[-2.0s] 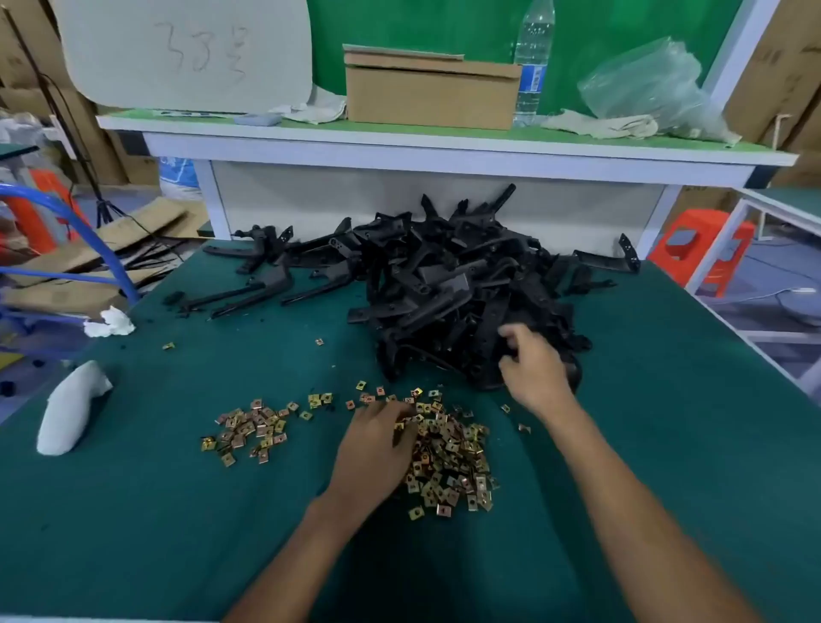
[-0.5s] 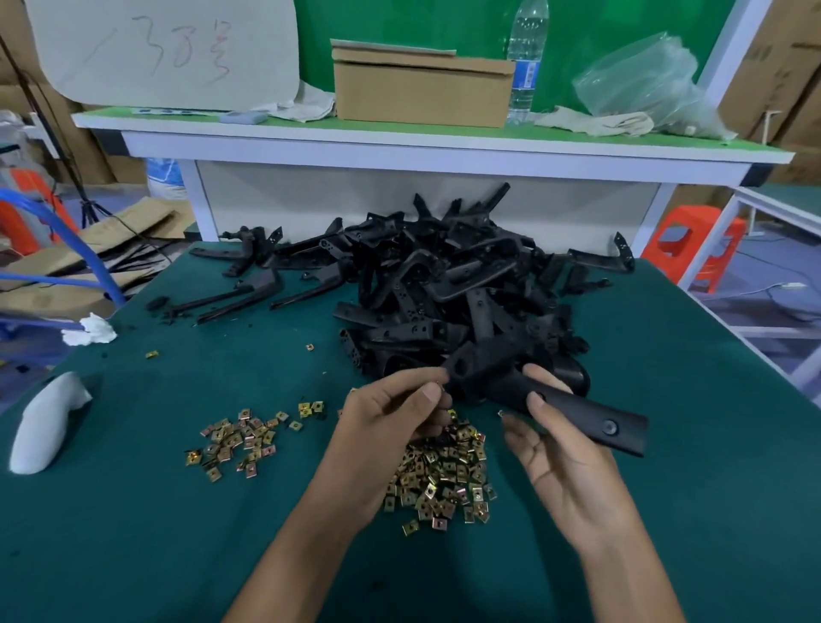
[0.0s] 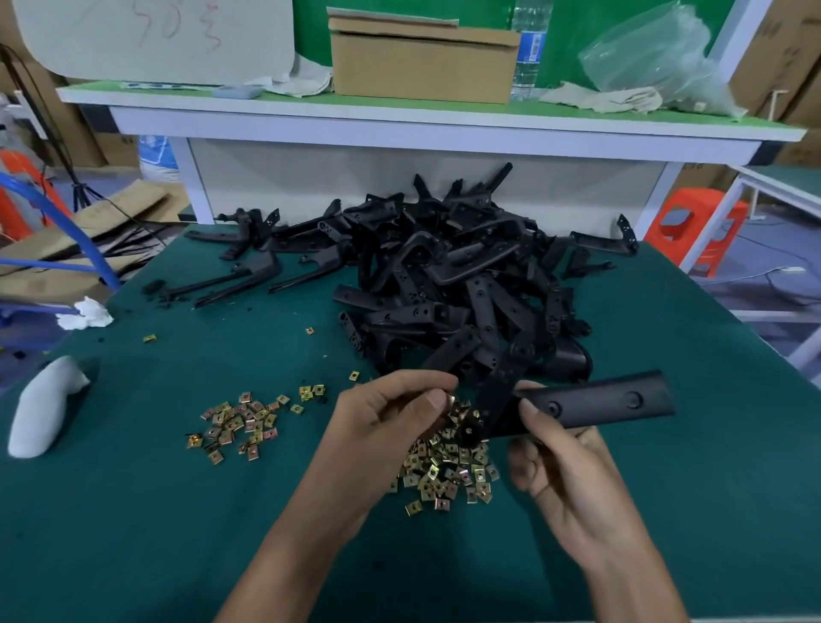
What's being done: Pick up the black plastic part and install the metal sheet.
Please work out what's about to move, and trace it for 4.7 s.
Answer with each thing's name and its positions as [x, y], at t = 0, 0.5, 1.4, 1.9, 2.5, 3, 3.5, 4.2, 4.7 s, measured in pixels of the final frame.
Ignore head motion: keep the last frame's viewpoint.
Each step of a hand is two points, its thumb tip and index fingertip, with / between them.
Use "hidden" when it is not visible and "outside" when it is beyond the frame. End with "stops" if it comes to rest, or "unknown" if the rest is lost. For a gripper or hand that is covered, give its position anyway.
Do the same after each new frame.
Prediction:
black L-shaped plastic part: [552, 406] [539, 408] [525, 412] [524, 422] [581, 432] [556, 431] [552, 431] [552, 431] [558, 425]
small brass metal clip: [452, 401] [449, 416] hidden hidden [532, 448] [511, 455] stops
small brass metal clip: hidden hidden hidden hidden hidden [443, 424] [433, 418] [451, 408] [475, 411]
left hand: [441, 397]/[456, 382] [448, 417]/[460, 411] [439, 423]/[442, 387] [466, 434]/[446, 388] [447, 439]/[452, 430] [438, 422]/[447, 414] [434, 423]/[439, 408] [445, 409]/[461, 409] [465, 412]/[481, 406]
right hand: [515, 412]/[506, 398] [490, 419]/[487, 405] [469, 412]/[484, 410] [478, 426]/[490, 420] [546, 429]/[535, 418] [524, 429]/[512, 421] [519, 432]/[512, 429] [522, 430]/[514, 428] [524, 422]/[514, 425]

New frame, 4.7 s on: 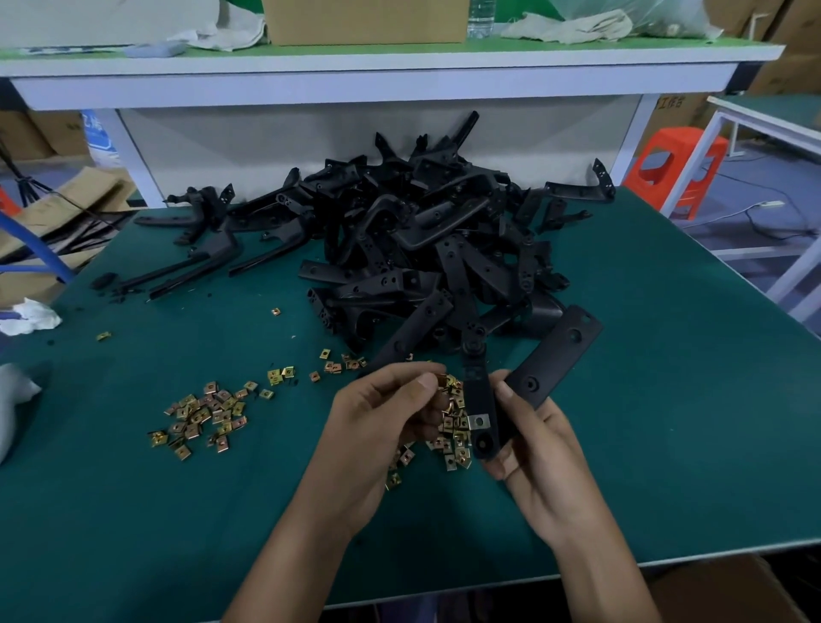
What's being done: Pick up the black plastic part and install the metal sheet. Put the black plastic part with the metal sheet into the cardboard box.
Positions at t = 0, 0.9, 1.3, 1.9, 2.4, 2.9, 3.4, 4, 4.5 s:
black L-shaped plastic part: [529, 385] [505, 397] [615, 523] hidden hidden hidden hidden hidden hidden
black L-shaped plastic part: [408, 334] [408, 334] [408, 334] [432, 334] [426, 319] [600, 417] [658, 429] [550, 424] [544, 427]
small brass metal clip: [478, 421] [450, 463] [535, 565] hidden hidden hidden hidden hidden hidden
small brass metal clip: [440, 380] [441, 412] [529, 506] hidden hidden hidden hidden hidden hidden
small brass metal clip: hidden hidden hidden hidden hidden hidden hidden [430, 402] [454, 416]
left hand: [430, 382]/[446, 374] [435, 421]/[435, 383] [485, 465]/[492, 429] [403, 374]/[385, 352] [400, 359]/[378, 336] [491, 384]/[501, 367] [505, 370]/[505, 371] [420, 407]/[435, 398] [450, 426]/[453, 412]
right hand: [493, 386]/[484, 390] [469, 408]/[465, 415] [570, 526]/[578, 510] outside [525, 422]/[518, 406] [536, 388]/[516, 373] [591, 399]/[577, 375] [492, 393]/[466, 384] [485, 402]/[457, 387]

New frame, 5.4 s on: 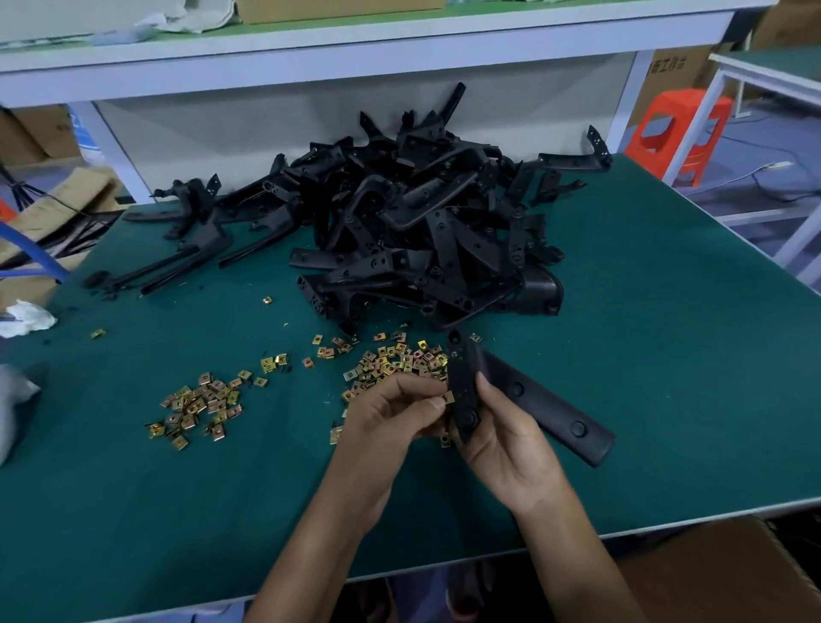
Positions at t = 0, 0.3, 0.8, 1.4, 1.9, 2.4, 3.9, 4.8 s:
black L-shaped plastic part: [446, 253] [446, 253] [446, 253] [446, 253] [446, 253] [446, 253] [446, 253] [469, 241]
small brass metal clip: [448, 398] [450, 413] [465, 390] [467, 398] [463, 403] [459, 407] hidden hidden
small brass metal clip: hidden hidden hidden hidden [385, 362] [427, 360] hidden hidden
left hand: [440, 404]/[450, 395] [441, 417]/[423, 391] [378, 343]/[381, 334] [385, 356]/[396, 352] [376, 364]/[388, 362] [423, 367]/[419, 353] [399, 310]/[392, 292] [447, 265]/[439, 257]
right hand: [471, 379]/[441, 368] [447, 386]/[420, 375] [478, 376]/[459, 355] [480, 371]/[460, 363] [473, 376]/[455, 368] [464, 378]/[437, 363] outside/[817, 504] [542, 431]/[533, 411]

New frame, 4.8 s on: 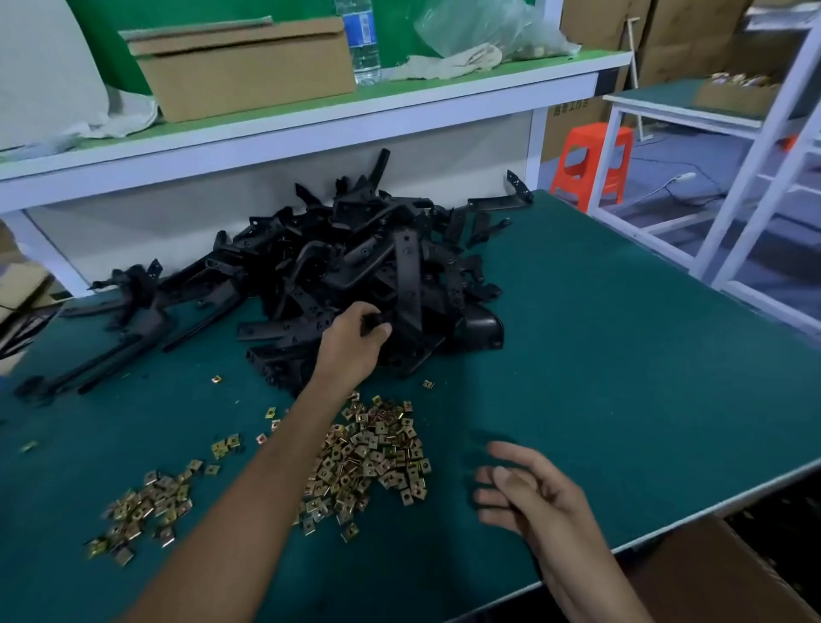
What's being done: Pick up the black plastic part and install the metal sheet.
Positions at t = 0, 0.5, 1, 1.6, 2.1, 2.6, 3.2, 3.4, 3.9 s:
black L-shaped plastic part: [408, 293] [458, 427] [500, 428] [482, 431] [469, 436] [458, 437] [472, 430] stops
small brass metal clip: hidden hidden hidden [391, 453] [398, 463] [393, 477] [411, 459] [415, 468] [408, 479]
small brass metal clip: hidden hidden hidden hidden hidden hidden [356, 400] [382, 417] [396, 432]
left hand: [387, 321]/[380, 313] [394, 402]/[408, 412] [376, 398]/[379, 398] [382, 460]/[392, 444] [393, 469]/[406, 453] [393, 477]/[399, 445] [356, 402]/[354, 399] [375, 424]/[384, 414] [391, 440]/[399, 431]
right hand: [495, 473]/[485, 453] [436, 445]/[431, 423] [464, 431]/[447, 414] [428, 439]/[419, 421] [417, 454]/[412, 433] [398, 469]/[404, 446] [420, 432]/[421, 429] [420, 430]/[424, 436] [416, 442]/[421, 450]

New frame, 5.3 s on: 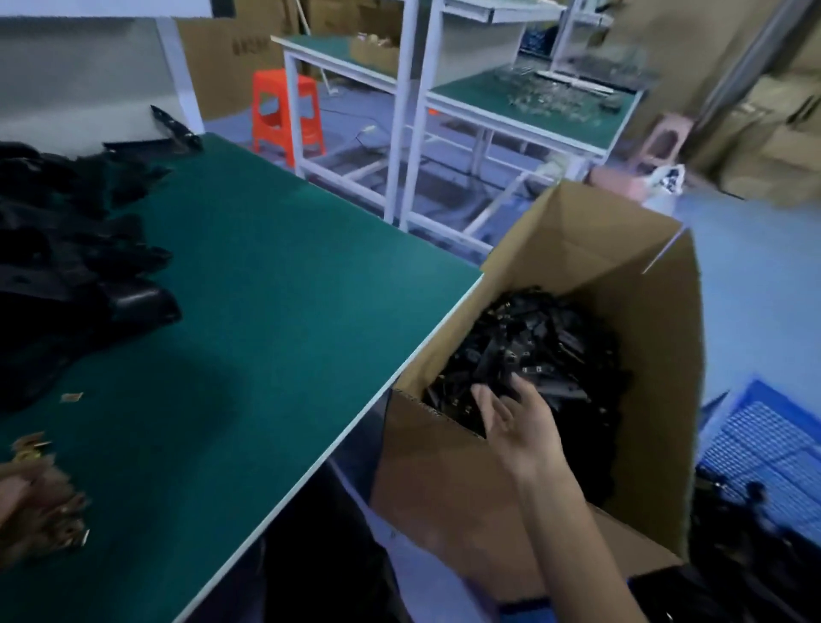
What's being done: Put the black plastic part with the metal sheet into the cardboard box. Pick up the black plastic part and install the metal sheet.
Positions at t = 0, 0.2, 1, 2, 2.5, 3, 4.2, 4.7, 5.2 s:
black L-shaped plastic part: hidden hidden outside [129, 426] outside outside outside outside outside

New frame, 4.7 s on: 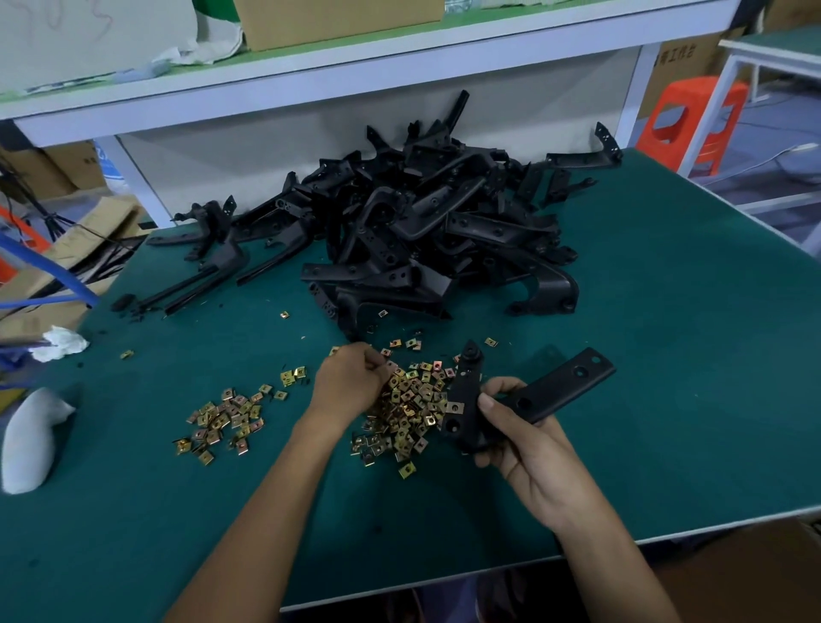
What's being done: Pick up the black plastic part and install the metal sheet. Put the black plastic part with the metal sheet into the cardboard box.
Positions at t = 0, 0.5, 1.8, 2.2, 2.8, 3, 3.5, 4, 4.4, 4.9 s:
black L-shaped plastic part: [520, 403] [521, 405] [505, 413] [584, 415] hidden hidden hidden hidden hidden hidden
black L-shaped plastic part: [395, 276] [395, 276] [395, 276] [395, 276] [395, 276] [395, 276] [408, 263] [621, 409] [601, 410] [565, 402]
small brass metal clip: [454, 407] [457, 418] [439, 447] [539, 455] hidden hidden hidden hidden hidden hidden
small brass metal clip: hidden [394, 355] [444, 403] [529, 405] hidden hidden hidden hidden hidden hidden
left hand: [391, 364]/[384, 367] [393, 358]/[398, 352] [445, 408]/[444, 381] [439, 389]/[445, 377] [384, 325]/[376, 309] [373, 320]/[349, 286] [388, 262]/[383, 263] [459, 360]/[468, 363] [437, 367]/[436, 358] [419, 355]/[427, 349]
right hand: [475, 403]/[483, 396] [478, 404]/[478, 396] [461, 416]/[470, 420] [561, 436]/[565, 425] [765, 459]/[753, 451] [549, 404]/[543, 395] [530, 403]/[542, 377] [628, 364]/[578, 346] [623, 372]/[550, 346] [527, 368]/[502, 373]

